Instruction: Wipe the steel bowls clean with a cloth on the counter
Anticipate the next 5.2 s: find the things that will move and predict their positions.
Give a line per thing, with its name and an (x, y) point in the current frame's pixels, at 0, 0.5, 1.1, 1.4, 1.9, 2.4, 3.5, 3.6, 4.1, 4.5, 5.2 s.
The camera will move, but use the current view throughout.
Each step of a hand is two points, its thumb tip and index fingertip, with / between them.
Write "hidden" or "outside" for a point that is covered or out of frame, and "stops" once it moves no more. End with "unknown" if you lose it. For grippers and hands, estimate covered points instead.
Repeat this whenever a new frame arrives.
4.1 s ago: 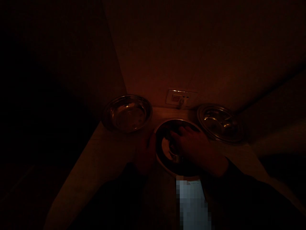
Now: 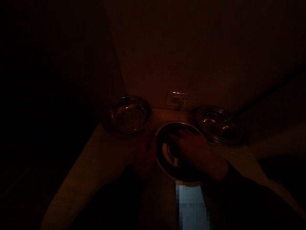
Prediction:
dark cloth: (172, 142) (170, 158) (170, 159) (171, 141) (169, 156) (168, 145) (171, 160) (167, 154) (170, 142) (169, 157) (172, 159)
left hand: (155, 135)/(159, 129) (156, 135)/(159, 129) (154, 135)/(156, 129) (154, 135)/(157, 128) (153, 134)/(155, 129) (152, 136)/(154, 133) (155, 135)/(157, 129) (155, 135)/(156, 128) (155, 134)/(156, 134) (153, 134)/(156, 131) (153, 135)/(156, 129)
right hand: (176, 145)/(169, 137) (173, 159)/(164, 157) (172, 161)/(164, 160) (175, 145)/(167, 137) (173, 159)/(163, 158) (173, 147)/(163, 141) (176, 162)/(168, 166) (173, 155)/(164, 153) (176, 143)/(166, 136) (175, 160)/(163, 160) (177, 162)/(167, 165)

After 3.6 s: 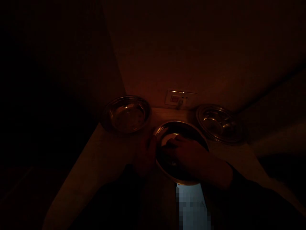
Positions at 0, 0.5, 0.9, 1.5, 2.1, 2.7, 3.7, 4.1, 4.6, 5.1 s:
dark cloth: (167, 153) (170, 141) (169, 156) (172, 158) (171, 158) (173, 158) (171, 155) (171, 155) (167, 147) (169, 156)
right hand: (173, 154)/(164, 152) (176, 142)/(166, 135) (175, 159)/(163, 159) (177, 160)/(167, 164) (177, 159)/(166, 161) (180, 159)/(170, 158) (178, 155)/(169, 155) (178, 155)/(169, 156) (173, 150)/(164, 146) (177, 157)/(166, 159)

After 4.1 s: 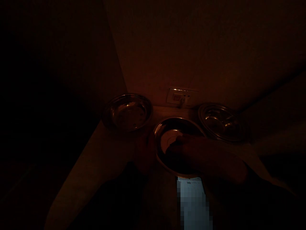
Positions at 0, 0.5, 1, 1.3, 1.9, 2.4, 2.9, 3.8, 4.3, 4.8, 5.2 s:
steel bowl: (180, 147) (180, 147) (181, 147) (181, 147) (182, 148) (182, 149) (183, 150) (182, 152) (184, 152) (185, 152) (184, 149)
dark cloth: (172, 153) (169, 146) (171, 154) (168, 148) (169, 152) (168, 144) (173, 157) (168, 154) (177, 140) (170, 151) (175, 139)
left hand: (153, 130)/(156, 125) (153, 130)/(156, 127) (153, 131)/(156, 126) (153, 130)/(155, 126) (152, 132)/(156, 126) (154, 133)/(154, 129) (154, 131)/(155, 126) (153, 133)/(155, 130) (156, 132)/(160, 129) (155, 132)/(160, 129) (155, 134)/(159, 131)
right hand: (180, 154)/(170, 154) (175, 148)/(165, 144) (178, 156)/(167, 158) (173, 151)/(162, 147) (174, 155)/(164, 155) (174, 146)/(164, 141) (181, 159)/(168, 162) (172, 156)/(163, 154) (180, 139)/(173, 133) (173, 151)/(167, 148) (179, 139)/(172, 133)

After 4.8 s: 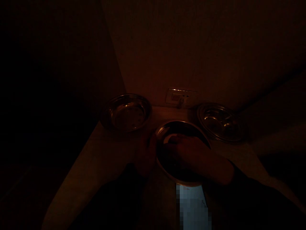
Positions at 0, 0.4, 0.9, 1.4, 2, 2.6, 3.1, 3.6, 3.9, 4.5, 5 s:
dark cloth: (169, 151) (174, 139) (169, 148) (169, 153) (173, 138) (172, 141) (169, 147) (169, 152) (175, 138) (170, 153) (170, 150)
right hand: (172, 151)/(166, 148) (178, 139)/(171, 133) (174, 146)/(166, 141) (172, 153)/(165, 152) (178, 139)/(171, 133) (178, 140)/(172, 137) (173, 146)/(166, 142) (172, 152)/(165, 152) (179, 138)/(173, 133) (173, 153)/(165, 154) (176, 150)/(168, 148)

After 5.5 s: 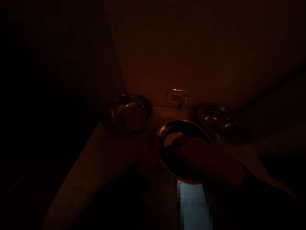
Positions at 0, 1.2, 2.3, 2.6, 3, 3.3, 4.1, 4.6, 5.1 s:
dark cloth: (171, 155) (176, 144) (175, 144) (173, 158) (173, 156) (177, 144) (171, 144) (176, 156) (170, 151)
right hand: (176, 154)/(168, 152) (179, 144)/(170, 139) (179, 143)/(170, 138) (179, 157)/(171, 158) (178, 156)/(169, 155) (180, 142)/(171, 136) (174, 146)/(167, 140) (182, 159)/(173, 165) (174, 154)/(165, 151)

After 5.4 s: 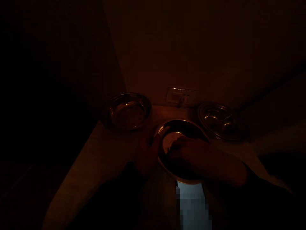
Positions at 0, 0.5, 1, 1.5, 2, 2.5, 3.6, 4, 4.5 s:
dark cloth: (173, 156) (175, 154) (167, 148) (172, 146) (176, 142) (175, 147) (172, 145) (170, 146) (168, 154)
left hand: (159, 134)/(160, 125) (156, 133)/(157, 125) (156, 134)/(155, 129) (155, 133)/(155, 130) (155, 134)/(155, 131) (155, 134)/(155, 131) (155, 132)/(159, 126) (156, 132)/(160, 127) (155, 131)/(158, 126)
right hand: (178, 158)/(168, 162) (184, 163)/(173, 167) (172, 152)/(161, 142) (174, 150)/(163, 136) (180, 133)/(185, 120) (187, 155)/(182, 147) (174, 144)/(168, 139) (172, 145)/(167, 143) (167, 157)/(164, 158)

